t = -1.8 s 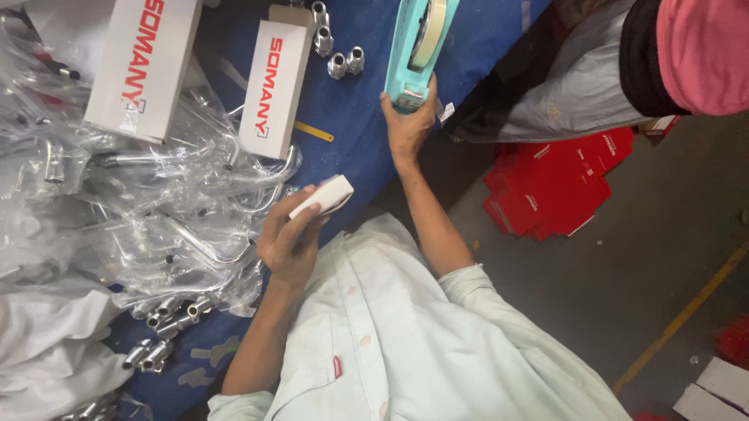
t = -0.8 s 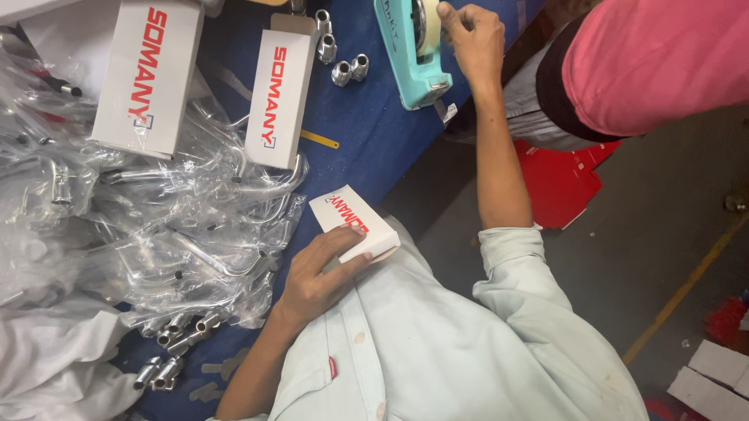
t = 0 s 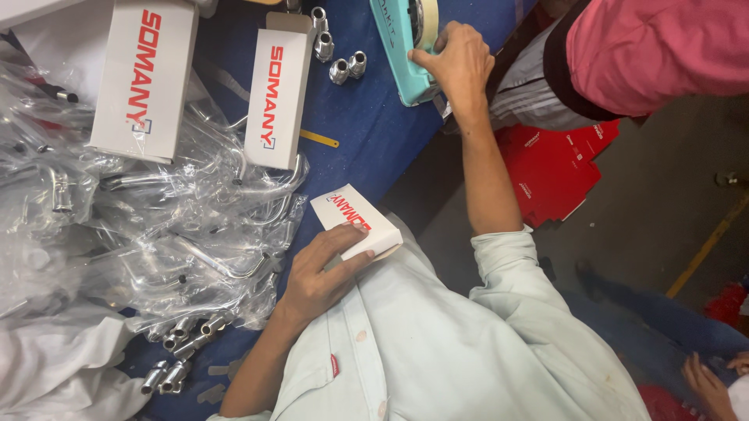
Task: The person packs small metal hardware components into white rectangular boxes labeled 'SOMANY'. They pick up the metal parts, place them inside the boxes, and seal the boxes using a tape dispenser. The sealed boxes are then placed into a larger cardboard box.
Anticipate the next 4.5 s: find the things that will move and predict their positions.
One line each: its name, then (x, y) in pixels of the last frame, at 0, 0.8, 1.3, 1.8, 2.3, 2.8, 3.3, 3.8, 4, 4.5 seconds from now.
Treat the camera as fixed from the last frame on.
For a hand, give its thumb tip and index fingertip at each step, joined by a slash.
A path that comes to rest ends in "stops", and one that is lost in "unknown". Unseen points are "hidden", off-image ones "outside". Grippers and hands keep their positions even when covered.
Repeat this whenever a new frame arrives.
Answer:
strip of clear tape: hidden hidden hidden hidden hidden hidden hidden (440, 71) (439, 76) (441, 108)
right hand: (412, 54)/(444, 47) (431, 38)/(441, 42) (429, 28)/(437, 32) (439, 21)/(445, 16) (437, 48)/(440, 31) (438, 25)/(436, 23) (433, 29)/(445, 28) (448, 95)/(453, 90) (452, 108)/(452, 105) (450, 118)/(455, 107)

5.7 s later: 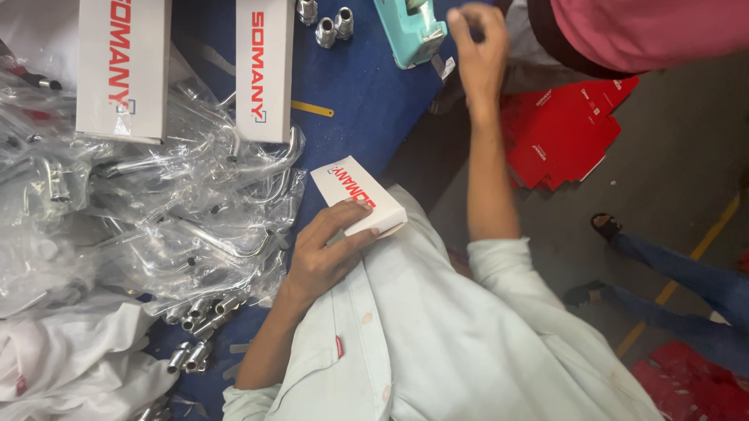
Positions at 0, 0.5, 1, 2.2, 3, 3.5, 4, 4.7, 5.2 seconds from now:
white SOMANY box: (358, 198) (359, 202) (359, 201) (359, 200) (360, 200) (324, 149) (320, 148) (276, 133) (272, 123)
strip of clear tape: hidden hidden hidden (441, 12) (427, 54) (417, 124) hidden hidden hidden
left hand: (364, 245)/(376, 229) (367, 244)/(375, 229) (364, 244)/(375, 229) (367, 243)/(375, 230) (368, 239)/(371, 226) (326, 168)/(317, 166) (331, 174)/(313, 165) (280, 166)/(246, 132) (269, 156)/(233, 129)
right hand: (453, 16)/(460, 16) (432, 23)/(433, 23) (432, 25)/(431, 26) (445, 25)/(449, 16) (432, 59)/(422, 66) (422, 133)/(412, 146) (340, 144)/(349, 167) (276, 139)/(292, 143) (281, 123)/(296, 128)

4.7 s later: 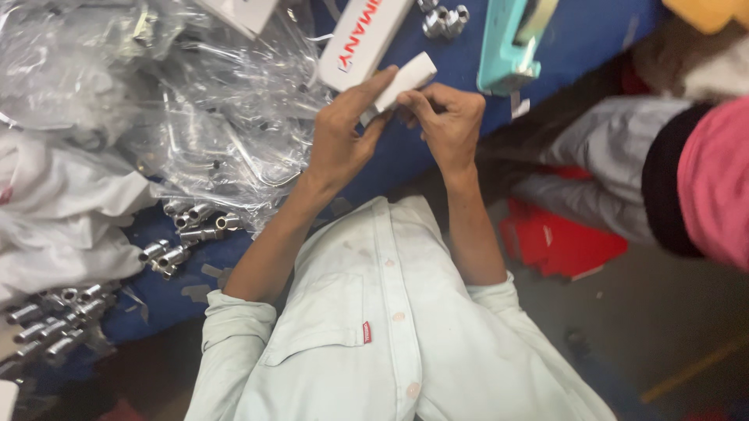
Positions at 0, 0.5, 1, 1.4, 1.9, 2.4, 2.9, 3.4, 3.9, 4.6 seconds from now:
white SOMANY box: (400, 87) (391, 78) (334, 117) (262, 257) (374, 352) (323, 388) outside stops
white SOMANY box: (364, 37) (364, 37) (364, 37) (364, 37) (364, 37) (364, 37) (364, 37) (364, 37) (364, 37) (360, 99)
left hand: (387, 117)/(391, 68) (383, 102)/(382, 59) (280, 108)/(269, 79) (324, 237)/(300, 212) (373, 332)/(365, 333) (330, 320)/(331, 306) (382, 253)/(382, 241) (294, 318)/(294, 310) (196, 312)/(199, 305) (295, 254)/(299, 246)
right hand: (401, 91)/(406, 103) (400, 81)/(401, 95) (418, 130)/(406, 102) (334, 233)/(312, 216) (388, 301)/(376, 298) (389, 245)/(381, 241) (382, 240)/(374, 235) (285, 310)/(282, 311) (293, 272)/(287, 266) (366, 106)/(371, 94)

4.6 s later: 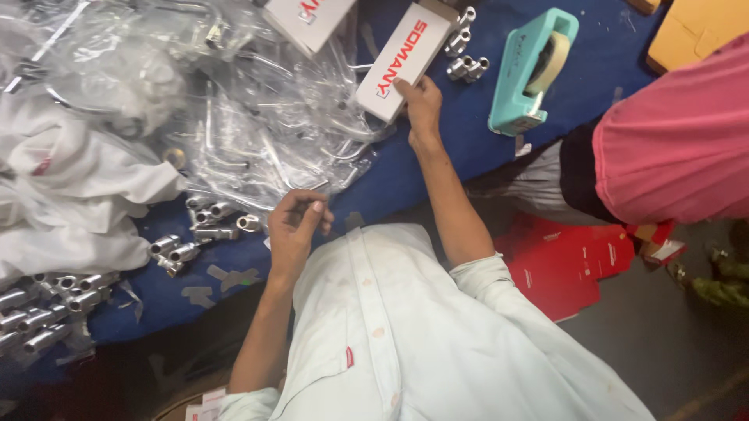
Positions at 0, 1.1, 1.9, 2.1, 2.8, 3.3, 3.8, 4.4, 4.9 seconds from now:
white SOMANY box: (406, 61) (309, 234) (307, 178) (295, 158) stops
bent chrome pipe in plastic bag: hidden hidden (366, 102) (406, 100) (373, 170) (364, 178) (381, 172) (413, 210) (430, 145)
left hand: (319, 205)/(322, 201) (331, 227)/(316, 202) (323, 183)/(259, 170) (358, 194)/(341, 167) (379, 183)/(375, 165) (334, 188)/(342, 156) (373, 185)/(359, 150) (408, 225)/(420, 193) (410, 212)/(409, 169)
right hand: (400, 83)/(403, 77) (391, 91)/(390, 63) (383, 103)/(384, 96) (433, 137)/(435, 123) (427, 204)/(404, 124) (462, 193)/(394, 96) (388, 224)/(365, 111) (531, 190)/(502, 216) (483, 42)/(488, 53)

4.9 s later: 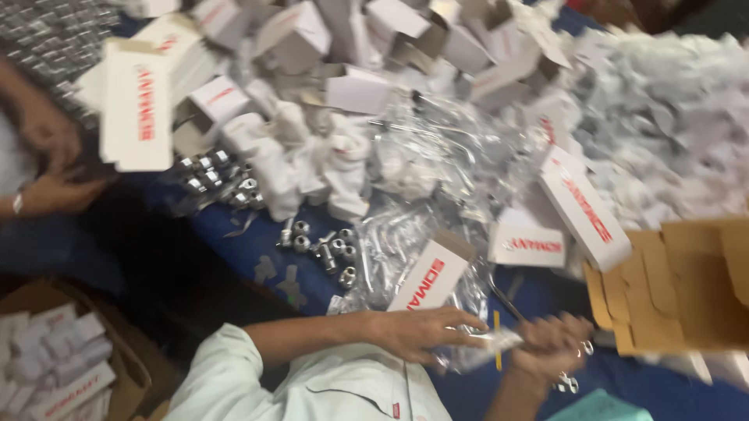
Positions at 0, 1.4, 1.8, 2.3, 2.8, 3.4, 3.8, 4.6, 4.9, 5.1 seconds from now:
white SOMANY box: (431, 278) (431, 278) (431, 278) (428, 257) (448, 273) (433, 285) (464, 308) (446, 288) stops
bent chrome pipe in plastic bag: (491, 343) (483, 358) (473, 340) (530, 321) (515, 249) (479, 266) (481, 293) (465, 281) (452, 279) (448, 274)
left hand: (442, 364)/(475, 338) (449, 354)/(487, 337) (428, 360)/(447, 356) (445, 273)/(439, 212) (452, 294)/(451, 250) (443, 300)/(436, 253) (451, 326)/(461, 276) (445, 314)/(459, 267) stops
right hand: (571, 327)/(568, 336) (618, 352)/(584, 372) (560, 305)/(549, 332) (670, 392)/(618, 394) (568, 343)/(556, 336) (514, 263)/(513, 268) (488, 270)/(511, 277) (467, 292)/(479, 278) (473, 291)/(470, 275) (474, 286)/(471, 271)

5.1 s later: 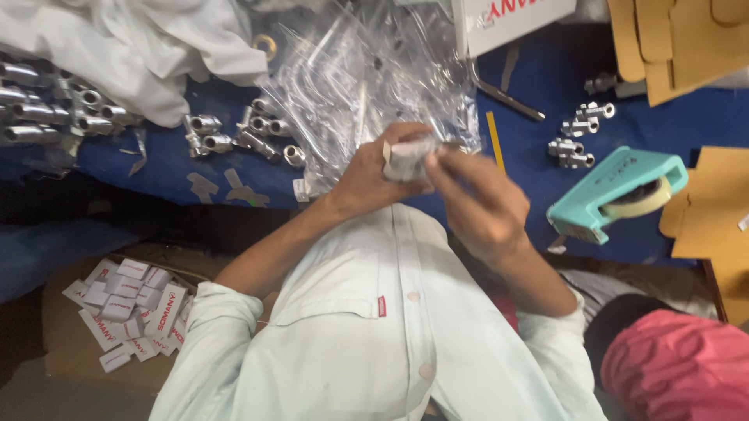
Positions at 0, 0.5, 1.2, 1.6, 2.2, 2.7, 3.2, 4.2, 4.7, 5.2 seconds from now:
white SOMANY box: (415, 160) (428, 177) (439, 180) (429, 174) (436, 166) (444, 158) (441, 195) (456, 193) (464, 192) (458, 199)
bent chrome pipe in plastic bag: (412, 158) (431, 176) hidden hidden hidden hidden hidden hidden hidden hidden
small chrome fitting: (576, 160) (576, 160) (576, 160) (576, 160) (570, 154) (543, 181) (495, 155) (474, 182) (463, 196) (459, 204)
left hand: (431, 191)/(430, 133) (421, 210)/(445, 169) (426, 216)/(461, 164) (425, 201)/(410, 141) (425, 187)/(437, 163) (424, 174)/(427, 158) (453, 184)/(452, 174) (455, 206)/(458, 192) (438, 207)/(446, 181) (436, 212)/(444, 194)
right hand: (452, 158)/(440, 145) (464, 195)/(457, 178) (416, 208)/(412, 180) (419, 195)/(418, 172) (549, 155)/(581, 153) (539, 198)/(544, 160) (488, 158)/(494, 132) (489, 158)/(496, 144) (473, 196)/(474, 177) (460, 193)/(461, 181)

